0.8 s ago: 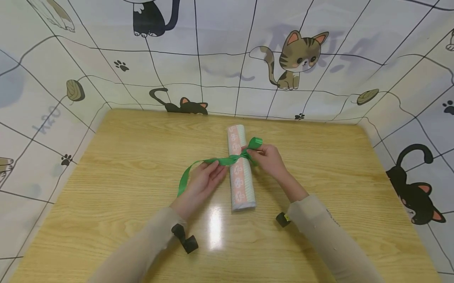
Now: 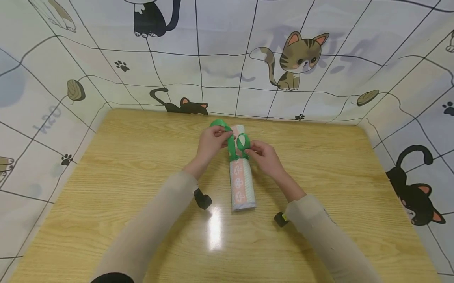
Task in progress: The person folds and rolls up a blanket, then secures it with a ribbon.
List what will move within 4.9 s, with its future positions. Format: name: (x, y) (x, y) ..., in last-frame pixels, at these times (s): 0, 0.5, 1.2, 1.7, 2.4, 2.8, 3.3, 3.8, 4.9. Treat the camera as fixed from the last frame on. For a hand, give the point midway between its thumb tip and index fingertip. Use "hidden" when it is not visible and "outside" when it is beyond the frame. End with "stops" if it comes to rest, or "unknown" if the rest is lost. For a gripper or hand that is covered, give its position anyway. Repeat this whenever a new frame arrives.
left hand: (234, 132) (232, 134) (227, 138) (235, 134) (245, 138) (248, 143) stops

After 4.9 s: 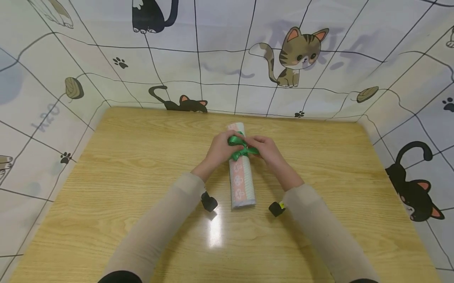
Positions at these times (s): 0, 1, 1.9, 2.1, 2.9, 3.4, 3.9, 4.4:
right hand: (248, 140) (253, 141) (280, 149) (275, 148) (251, 155) (245, 157) (243, 145) (245, 154)

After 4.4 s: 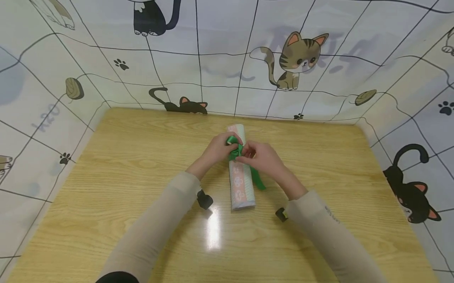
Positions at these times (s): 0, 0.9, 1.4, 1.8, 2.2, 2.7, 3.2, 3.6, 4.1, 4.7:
left hand: (243, 144) (242, 144) (243, 145) (243, 145) (243, 147) (242, 147) (240, 146) (239, 145) (239, 145) (231, 151)
right hand: (244, 156) (243, 150) (243, 149) (242, 150) (243, 147) (243, 148) (247, 143) (243, 145) (247, 144) (253, 142)

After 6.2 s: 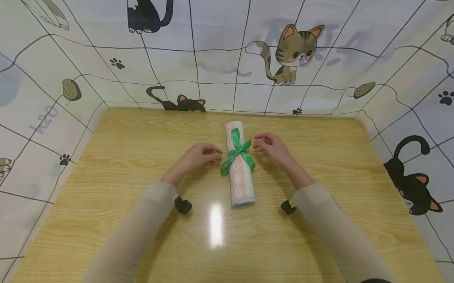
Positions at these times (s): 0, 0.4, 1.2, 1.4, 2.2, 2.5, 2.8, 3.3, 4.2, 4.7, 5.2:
left hand: (225, 155) (241, 153) (235, 147) (236, 157) (225, 157) (221, 158) (218, 158) (238, 152) (242, 154) (241, 155) (235, 161)
right hand: (258, 139) (249, 144) (257, 136) (247, 138) (256, 143) (260, 147) (263, 151) (250, 143) (261, 138) (258, 136) (243, 152)

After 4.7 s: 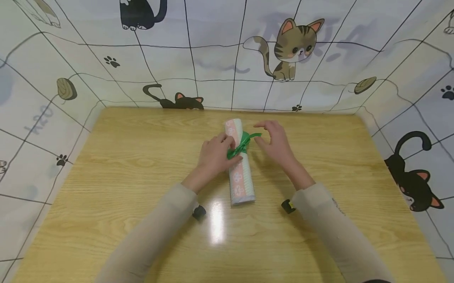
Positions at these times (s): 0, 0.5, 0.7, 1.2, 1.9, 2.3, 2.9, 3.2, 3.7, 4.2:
left hand: (240, 154) (233, 160) (228, 165) (230, 158) (223, 154) (223, 153) (216, 155) (212, 156) (215, 148) unknown
right hand: (257, 134) (241, 150) (242, 150) (249, 141) (257, 148) (263, 147) (268, 153) (269, 155) (269, 146) unknown

